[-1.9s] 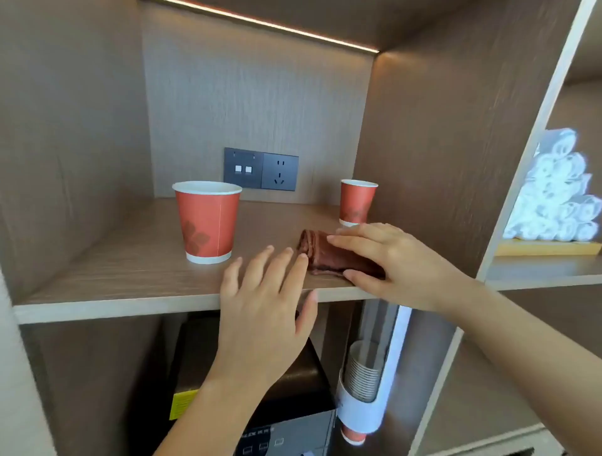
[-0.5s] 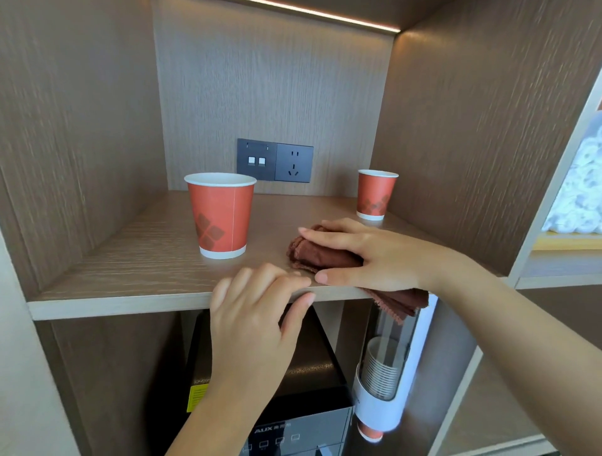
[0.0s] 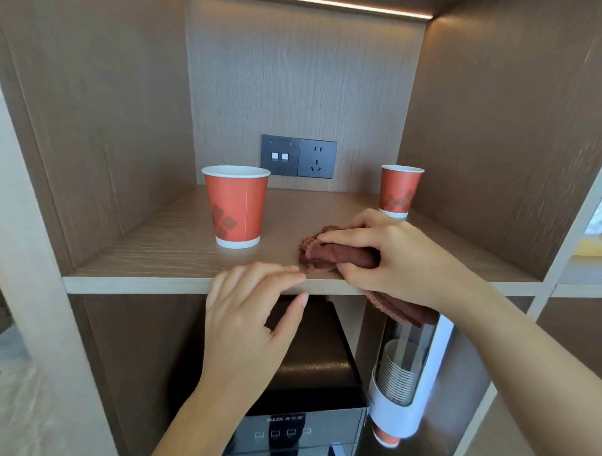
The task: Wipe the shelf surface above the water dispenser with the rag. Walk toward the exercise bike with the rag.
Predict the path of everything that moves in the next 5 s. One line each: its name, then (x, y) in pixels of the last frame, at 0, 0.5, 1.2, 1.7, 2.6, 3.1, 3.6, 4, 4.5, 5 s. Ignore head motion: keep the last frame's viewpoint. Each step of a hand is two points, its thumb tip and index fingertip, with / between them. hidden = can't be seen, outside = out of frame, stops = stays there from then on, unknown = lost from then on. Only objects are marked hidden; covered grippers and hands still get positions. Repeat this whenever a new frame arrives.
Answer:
brown cleaning rag: (356, 263) (283, 281) hidden hidden hidden hidden hidden hidden hidden hidden
left hand: (303, 289)/(304, 276) (208, 317)/(203, 295) unknown
right hand: (339, 264)/(311, 235) (265, 282)/(232, 236) unknown

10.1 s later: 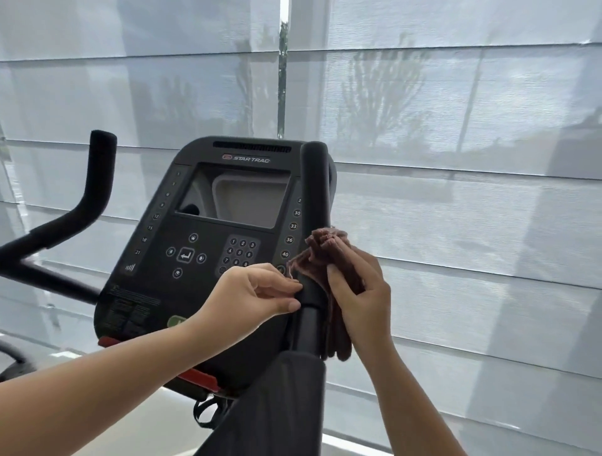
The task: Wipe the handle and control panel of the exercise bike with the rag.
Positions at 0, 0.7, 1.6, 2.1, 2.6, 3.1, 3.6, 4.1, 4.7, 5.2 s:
brown cleaning rag: (334, 275) (327, 245) (320, 250) (324, 253) (319, 260) (305, 255) (301, 189) (299, 236) (311, 308) (311, 365)
left hand: (297, 308)/(304, 288) (299, 307)/(303, 288) (296, 308)/(303, 292) (295, 309)/(301, 294) (278, 347)/(302, 336) (272, 364)/(297, 344) (268, 363)/(299, 344) (258, 368)/(299, 341) outside/(234, 406) outside
right hand: (329, 266)/(331, 239) (324, 231)/(330, 205) (313, 254)/(304, 227) (316, 253)/(311, 226) (314, 261)/(307, 233) (297, 269)/(283, 255) (291, 213)/(282, 200) (296, 253)/(283, 237) (292, 299)/(289, 271) (290, 334)/(278, 305)

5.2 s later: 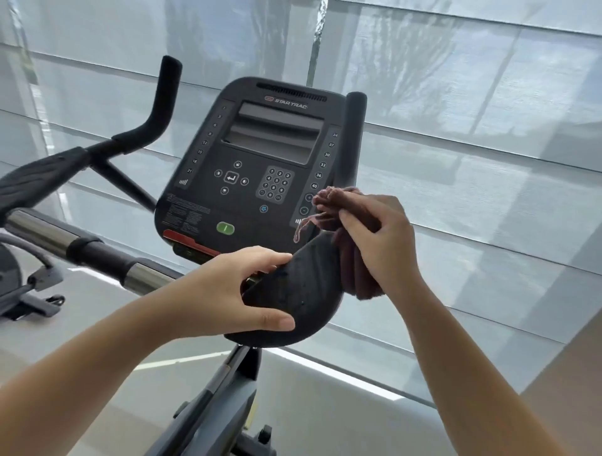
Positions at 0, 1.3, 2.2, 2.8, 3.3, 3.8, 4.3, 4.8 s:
brown cleaning rag: (349, 230) (311, 301) (309, 296) (305, 318) (283, 324) (278, 313) (299, 299) (334, 301)
left hand: (297, 324)/(306, 257) (261, 345)/(263, 280) (263, 344)/(260, 284) (259, 348)/(260, 286) (253, 345)/(247, 294) (248, 345)/(236, 306) stops
right hand: (339, 211)/(334, 193) (295, 293)/(296, 265) (290, 284)/(293, 257) (285, 302)/(290, 277) (258, 315)/(265, 291) (255, 304)/(259, 283) (282, 280)/(290, 256) (324, 281)/(338, 260)

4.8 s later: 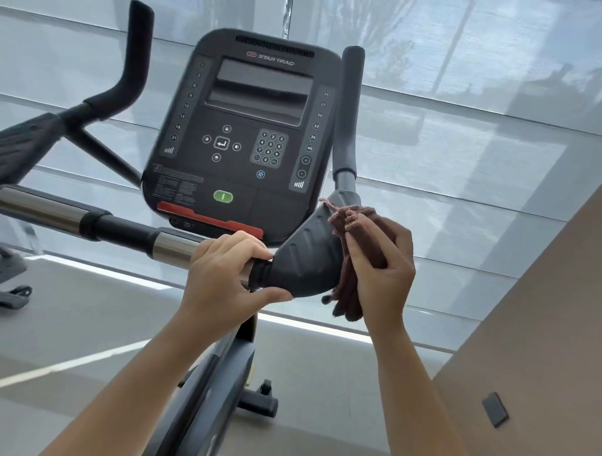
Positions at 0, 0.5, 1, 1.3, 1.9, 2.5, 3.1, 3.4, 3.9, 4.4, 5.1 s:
brown cleaning rag: (358, 250) (365, 243) (342, 256) (333, 268) (319, 270) (296, 263) (300, 263) (315, 264) (334, 225) (337, 219) (229, 242)
left hand: (296, 292)/(270, 264) (297, 291)/(269, 263) (275, 289)/(270, 259) (275, 288)/(269, 261) (265, 283)/(268, 260) (255, 276)/(266, 262) (255, 276)/(270, 257) (254, 275)/(271, 251) (279, 297)/(269, 263) (278, 295)/(269, 261) (200, 278)/(188, 237)
right hand: (348, 234)/(360, 213) (353, 226)/(365, 206) (323, 243)/(358, 216) (315, 285)/(336, 225) (294, 265)/(315, 240) (269, 257)/(278, 234) (277, 260)/(285, 239) (302, 266)/(300, 242) (318, 229)/(304, 196) (323, 219)/(312, 195) (207, 200)/(192, 179)

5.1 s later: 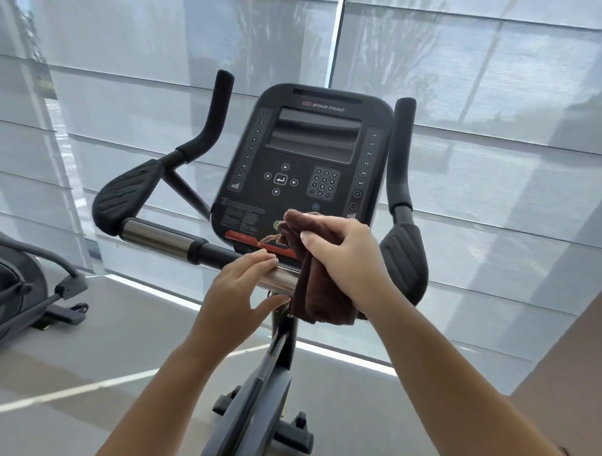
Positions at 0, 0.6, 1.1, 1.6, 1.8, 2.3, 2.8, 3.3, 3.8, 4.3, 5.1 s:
brown cleaning rag: (320, 269) (329, 287) (302, 290) (242, 268) (285, 284) (296, 288) (307, 283) (287, 279) (293, 282) (270, 277) (218, 261)
left hand: (284, 300)/(273, 264) (274, 287)/(274, 261) (238, 279)/(236, 257) (197, 277)/(191, 248) (198, 269)/(194, 245) (229, 267)/(223, 251) (226, 261)/(223, 249) (231, 266)/(224, 249) (232, 269)/(225, 249) (217, 267)/(216, 242) (178, 257)/(178, 228)
right hand: (303, 233)/(291, 216) (301, 293)/(304, 242) (274, 306)/(277, 249) (218, 277)/(224, 238) (258, 295)/(267, 252) (269, 301)/(269, 257) (281, 295)/(272, 257) (266, 284)/(278, 251) (274, 293)/(289, 254) (237, 288)/(242, 250) (195, 266)/(194, 234)

